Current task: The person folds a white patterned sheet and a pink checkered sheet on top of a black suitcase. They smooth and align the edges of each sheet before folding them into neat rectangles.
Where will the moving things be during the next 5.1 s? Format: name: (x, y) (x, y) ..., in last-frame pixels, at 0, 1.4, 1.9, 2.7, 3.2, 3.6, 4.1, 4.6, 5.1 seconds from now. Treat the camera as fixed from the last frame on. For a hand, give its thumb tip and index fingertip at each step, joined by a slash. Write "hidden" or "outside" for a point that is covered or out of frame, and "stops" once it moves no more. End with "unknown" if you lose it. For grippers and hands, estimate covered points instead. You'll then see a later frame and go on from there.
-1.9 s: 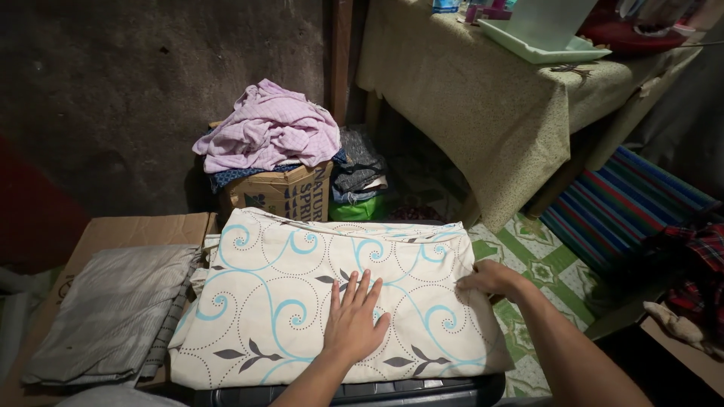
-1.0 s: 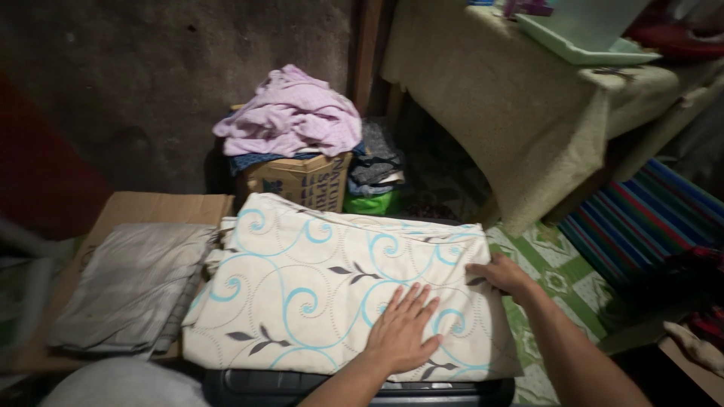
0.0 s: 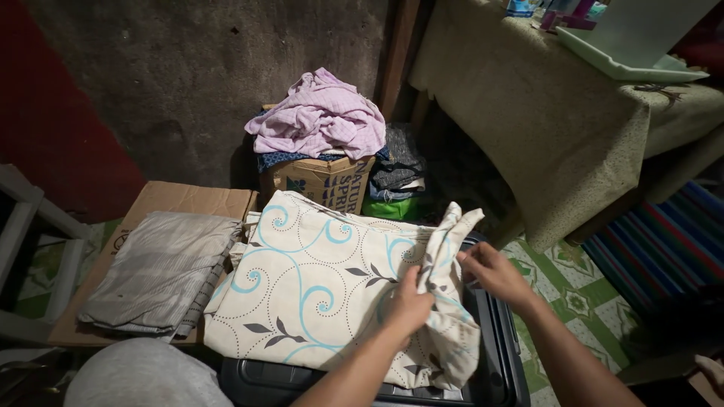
white sheet with blue swirls and dark leaves: (342, 292) (332, 289) (332, 288) (336, 285) (335, 288) (329, 286) stops
left hand: (426, 299)/(416, 270) (379, 341)/(387, 307) (382, 323)/(387, 291) (374, 318)/(385, 292) (378, 317)/(383, 287) (358, 317)/(366, 284) (349, 308)/(357, 277) (344, 310)/(348, 280) (389, 326)/(369, 281)
right hand: (459, 255)/(464, 263) (423, 304)/(420, 269) (422, 303)/(418, 271) (428, 310)/(422, 279) (421, 296)/(422, 262) (416, 300)/(416, 269) (418, 306)/(410, 269) (406, 320)/(403, 279) (395, 316)/(384, 283)

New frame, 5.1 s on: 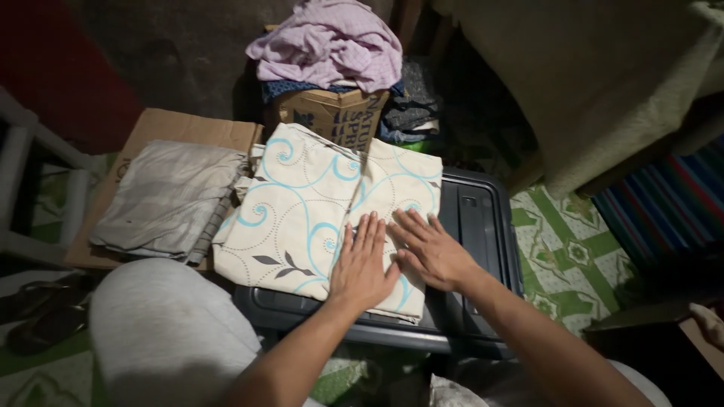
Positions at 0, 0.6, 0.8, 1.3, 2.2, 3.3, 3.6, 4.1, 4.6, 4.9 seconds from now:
left hand: (393, 263)/(375, 219) (398, 266)/(380, 221) (397, 266)/(385, 221) (400, 274)/(380, 232) (404, 266)/(383, 217) (400, 203)/(388, 175) (397, 199)/(388, 178) (401, 204)/(394, 186) (399, 248)/(388, 206) (396, 253)/(382, 217)
right hand: (400, 254)/(390, 222) (388, 197)/(386, 172) (390, 181)/(392, 159) (363, 217)/(363, 188) (368, 169)/(366, 146) (390, 199)/(398, 169) (384, 217)/(391, 181) (358, 319)/(362, 272) (363, 234)/(362, 209) (359, 216)/(354, 192)

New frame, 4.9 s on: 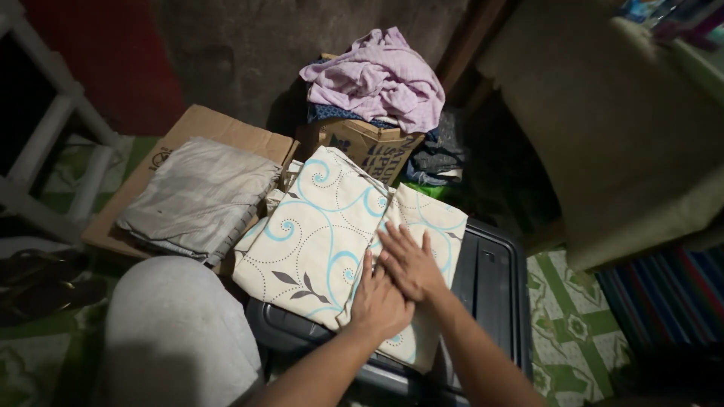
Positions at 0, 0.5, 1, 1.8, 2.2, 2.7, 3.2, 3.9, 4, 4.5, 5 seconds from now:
white sheet with blue swirls and dark leaves: (353, 254) (353, 254) (353, 254) (353, 257) (393, 275) (385, 281) (370, 274) (371, 269) (363, 267) (360, 265) (353, 266)
left hand: (412, 301)/(404, 261) (413, 300)/(397, 257) (417, 301)/(400, 257) (444, 301)/(435, 288) (498, 292)/(489, 279) (462, 263)/(452, 262) (363, 243)/(358, 250) (356, 239)/(340, 224) (342, 241)/(326, 230) (335, 231)/(322, 228) (319, 235)/(305, 230)
right hand: (383, 256)/(381, 230) (388, 221)/(390, 195) (447, 245)/(455, 217) (493, 316)/(495, 298) (490, 309)/(489, 295) (485, 306)/(488, 289) (486, 303)/(488, 286) (482, 304)/(486, 287) stops

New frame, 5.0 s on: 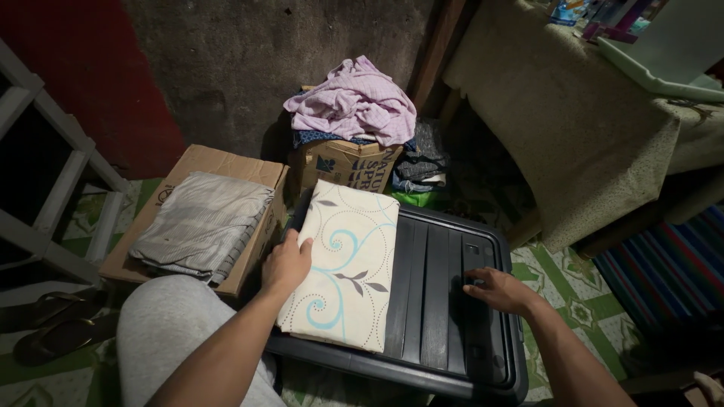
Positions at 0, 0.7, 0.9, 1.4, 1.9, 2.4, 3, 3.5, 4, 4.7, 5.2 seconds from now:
left hand: (308, 240)/(296, 239) (360, 270)/(352, 231) (361, 272)/(351, 230) (359, 277)/(347, 234) (363, 271)/(345, 229) (359, 272)/(346, 233) (355, 247)/(353, 219) (356, 232)/(356, 203) (356, 230)/(357, 203) (346, 243)/(343, 214) (346, 248)/(344, 221)
right hand: (465, 287)/(468, 274) (446, 274)/(451, 250) (380, 247)/(382, 215) (346, 248)/(353, 222) (353, 215)/(362, 195) (349, 232)/(361, 207) (350, 281)/(366, 251) (351, 289)/(367, 259) (287, 326)/(287, 290) (341, 276)/(350, 245) (342, 281)/(353, 247)

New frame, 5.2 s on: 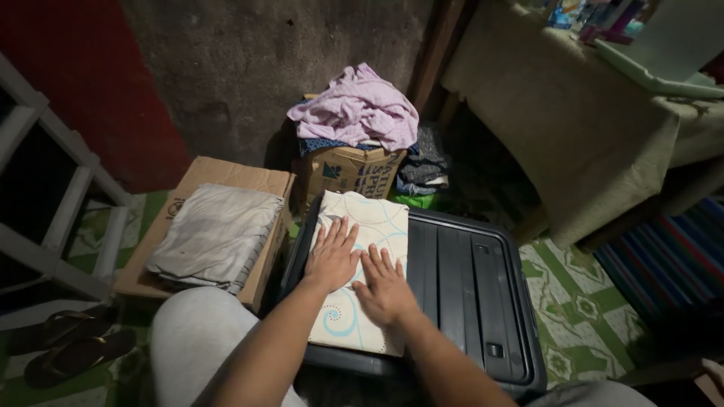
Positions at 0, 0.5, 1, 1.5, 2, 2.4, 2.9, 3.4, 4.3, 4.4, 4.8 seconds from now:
white sheet with blue swirls and dark leaves: (359, 272) (353, 270) (353, 268) (361, 254) (375, 256) (399, 224) (375, 280) (382, 244) (386, 210) (373, 236) (353, 277)
left hand: (358, 252)/(354, 225) (329, 255)/(313, 226) (328, 249)/(307, 228) (327, 216)/(323, 224) (349, 218)/(359, 222) (352, 234)/(352, 205) (329, 335)/(372, 287) (357, 266)/(354, 268) (355, 199)/(351, 182) (351, 198)/(350, 186) (342, 246)/(314, 228)
right hand: (356, 284)/(365, 251) (403, 277)/(409, 261) (385, 252)/(389, 253) (387, 232)/(380, 227) (413, 226)/(401, 227) (443, 234)/(432, 213) (417, 319)/(405, 294) (433, 249)/(423, 250) (441, 182)/(433, 181) (438, 184)/(422, 190) (386, 255)/(388, 259)

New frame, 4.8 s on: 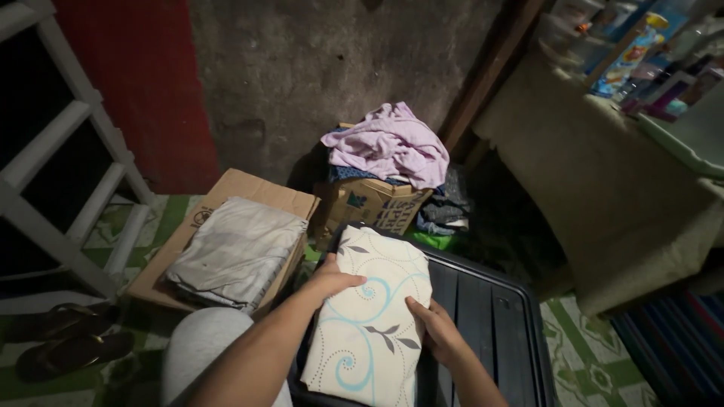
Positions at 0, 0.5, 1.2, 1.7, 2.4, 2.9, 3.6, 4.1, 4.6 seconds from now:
white sheet with blue swirls and dark leaves: (371, 318) (377, 316) (285, 224) (259, 251) (229, 232) (257, 223) (269, 237) (242, 239) (225, 240)
left hand: (362, 282)/(335, 258) (373, 281)/(355, 263) (282, 189)/(269, 161) (238, 223)/(233, 193) (217, 194)/(220, 173) (234, 184)/(237, 168) (273, 197)/(273, 182) (211, 220)/(191, 198) (297, 239)/(287, 208)
right hand: (407, 299)/(407, 303) (421, 298)/(421, 291) (429, 296)/(404, 307) stops

